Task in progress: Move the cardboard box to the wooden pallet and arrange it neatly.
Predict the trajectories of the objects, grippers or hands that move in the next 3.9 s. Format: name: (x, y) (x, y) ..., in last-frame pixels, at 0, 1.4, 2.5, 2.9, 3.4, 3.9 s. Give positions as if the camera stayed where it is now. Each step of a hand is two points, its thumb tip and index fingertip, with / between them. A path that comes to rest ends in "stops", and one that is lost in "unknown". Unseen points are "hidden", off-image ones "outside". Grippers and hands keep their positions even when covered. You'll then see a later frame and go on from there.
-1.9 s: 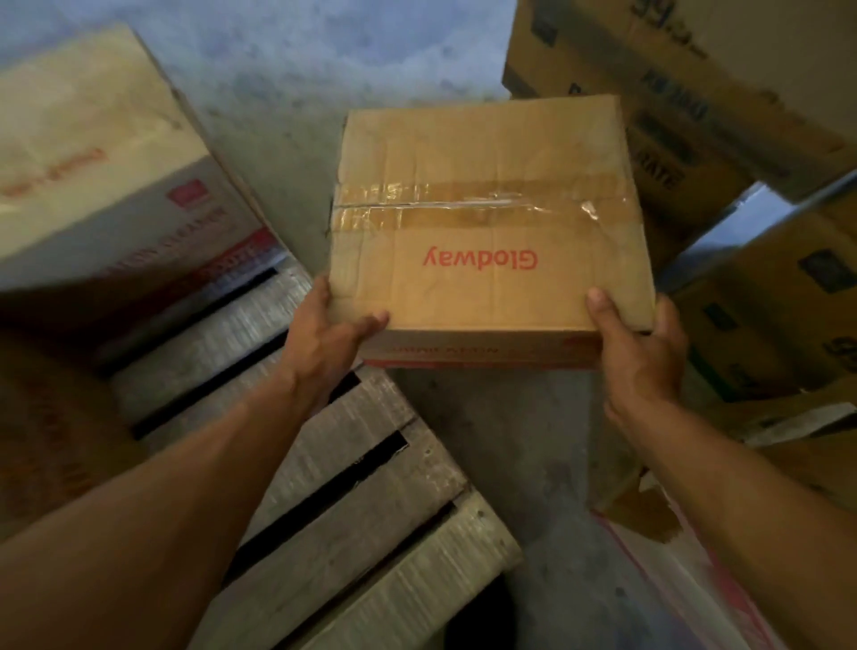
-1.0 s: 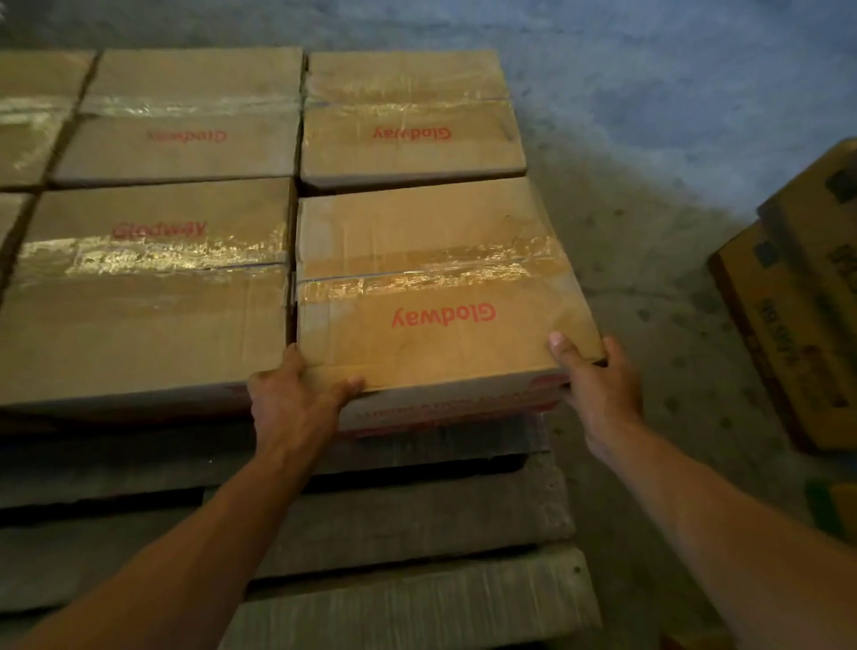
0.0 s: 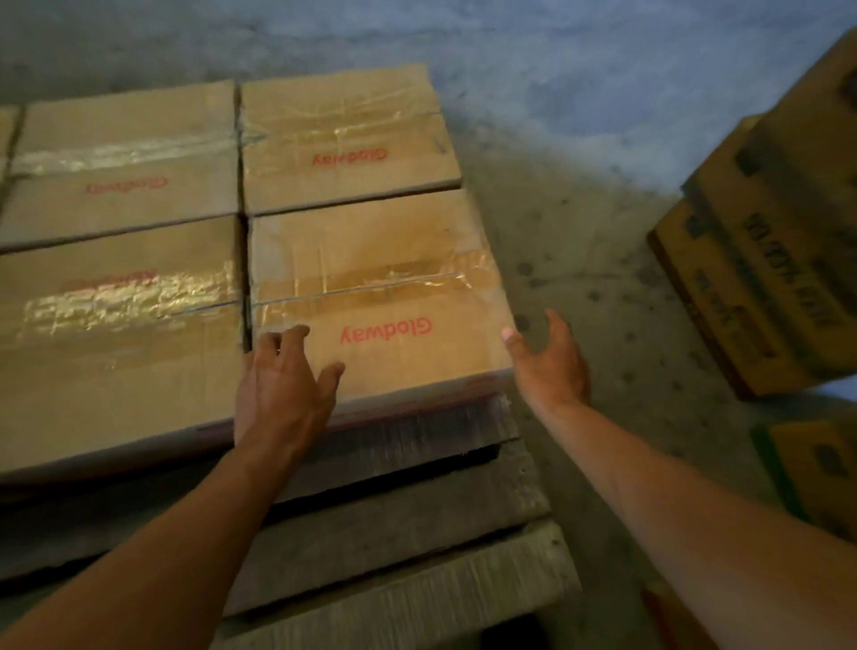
left hand: (340, 363)/(303, 325) outside unknown

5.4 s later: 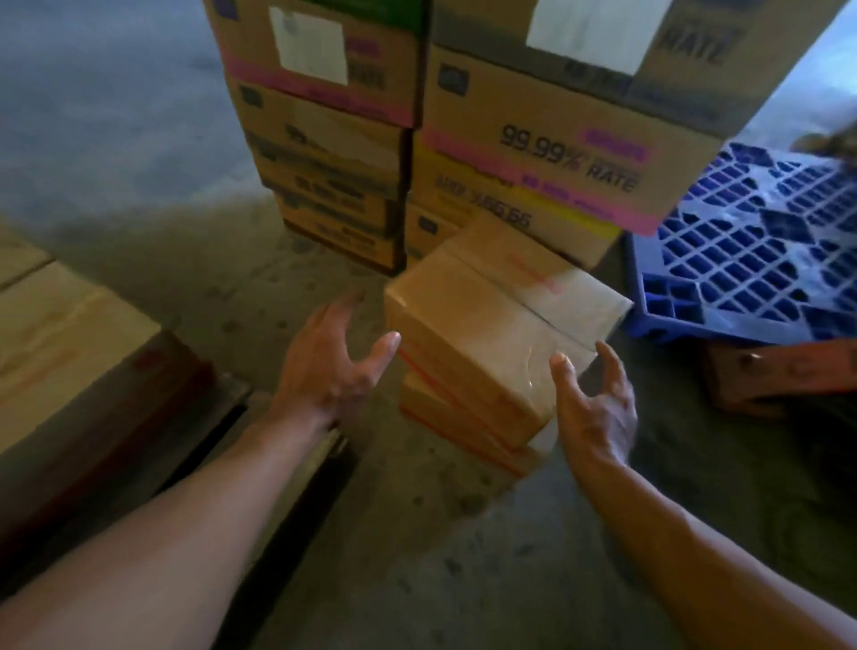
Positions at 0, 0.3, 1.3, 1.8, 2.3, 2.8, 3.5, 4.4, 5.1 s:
cardboard box with red Glodway logo: (502, 319) (502, 319) (441, 263) (261, 330) outside outside outside stops
creased cardboard box with red Glodway logo: (462, 429) (462, 429) (462, 429) (462, 429) (462, 429) (462, 429) (462, 429) (462, 429) (498, 360)
left hand: (396, 331)/(362, 290) (426, 307)/(397, 273) (363, 273)/(353, 261) (156, 426)/(124, 417) outside outside outside (432, 365)/(416, 351) (449, 373)/(423, 361)
right hand: (563, 350)/(608, 333) (538, 370)/(589, 378) (497, 308)/(540, 302) (355, 347)/(383, 317) outside/(80, 580) outside (20, 628)/(72, 544) (535, 403)/(564, 402) (539, 404)/(567, 407)

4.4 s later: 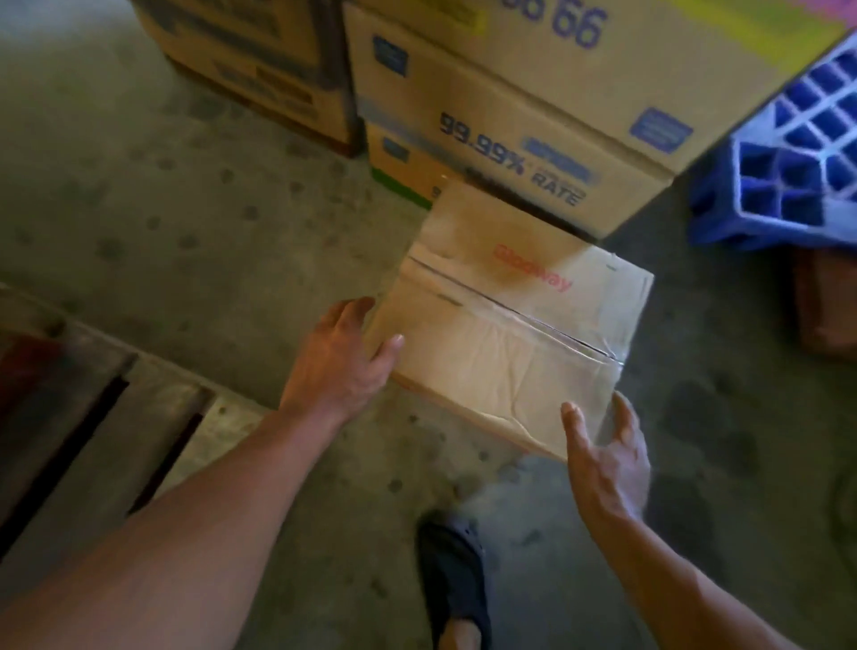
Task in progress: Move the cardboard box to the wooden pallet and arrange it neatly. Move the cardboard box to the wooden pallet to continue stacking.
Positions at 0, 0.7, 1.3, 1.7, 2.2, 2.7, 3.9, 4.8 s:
creased cardboard box with red Glodway logo: (509, 319) (510, 314) (208, 428) outside outside outside hidden hidden
left hand: (396, 343)/(369, 312) (427, 350)/(387, 316) outside/(30, 572) outside outside outside unknown
right hand: (573, 401)/(619, 389) (578, 396)/(617, 385) (378, 474)/(445, 368) outside/(82, 461) (25, 522)/(70, 404) (57, 483)/(95, 388) unknown

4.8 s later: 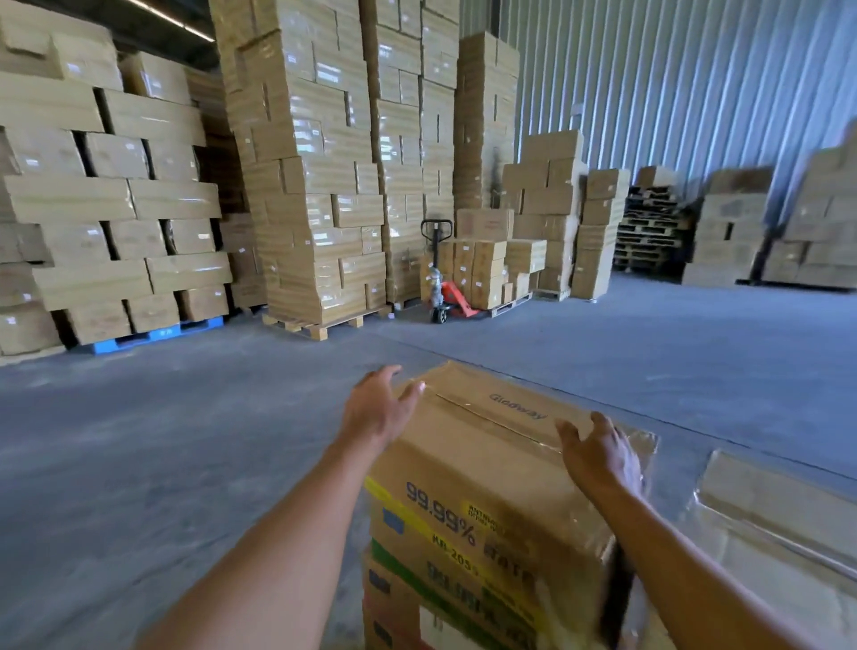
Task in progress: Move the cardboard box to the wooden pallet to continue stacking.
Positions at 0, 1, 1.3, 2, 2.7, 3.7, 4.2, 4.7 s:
large cardboard box with yellow stripe: (502, 469) (462, 446) (448, 427) (349, 322) (109, 466) hidden outside outside
left hand: (421, 383)/(397, 369) (393, 398)/(386, 405) (375, 399)/(382, 409) (245, 347)/(241, 345) outside unknown
right hand: (560, 416)/(592, 413) (573, 504)/(618, 519) (552, 467)/(611, 473) (451, 323)/(475, 317) (274, 435)/(279, 422) outside outside outside

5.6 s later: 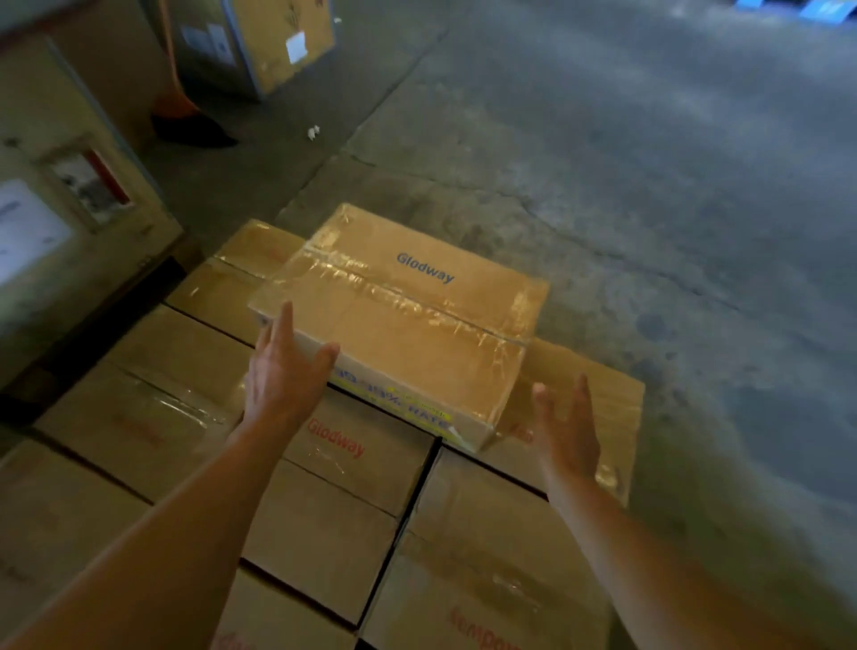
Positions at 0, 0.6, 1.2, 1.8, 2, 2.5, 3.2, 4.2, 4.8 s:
large cardboard box with green stripe: hidden hidden hidden hidden hidden hidden outside (601, 401) (550, 385)

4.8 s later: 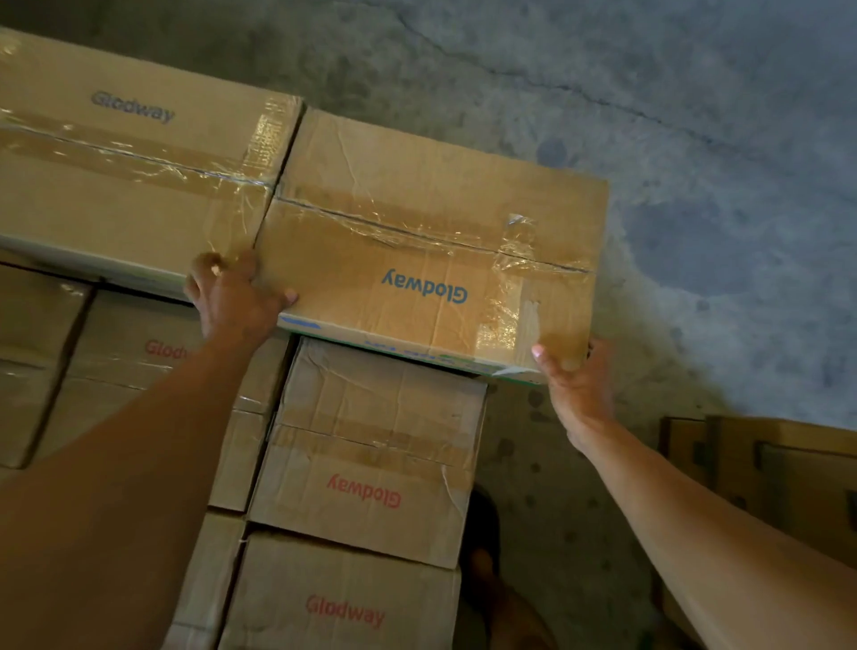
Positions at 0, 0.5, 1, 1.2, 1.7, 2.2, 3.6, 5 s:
large cardboard box with green stripe: (431, 244) (431, 246) (413, 219) stops
large cardboard box with pink stripe and white label: outside outside outside outside outside outside outside (18, 379)
left hand: (293, 292)/(261, 263) (287, 297)/(246, 255) (397, 350)/(359, 276) (557, 429)/(526, 330) outside outside unknown
right hand: (530, 343)/(567, 340) (528, 345)/(564, 344) (669, 431)/(740, 431) outside outside outside unknown

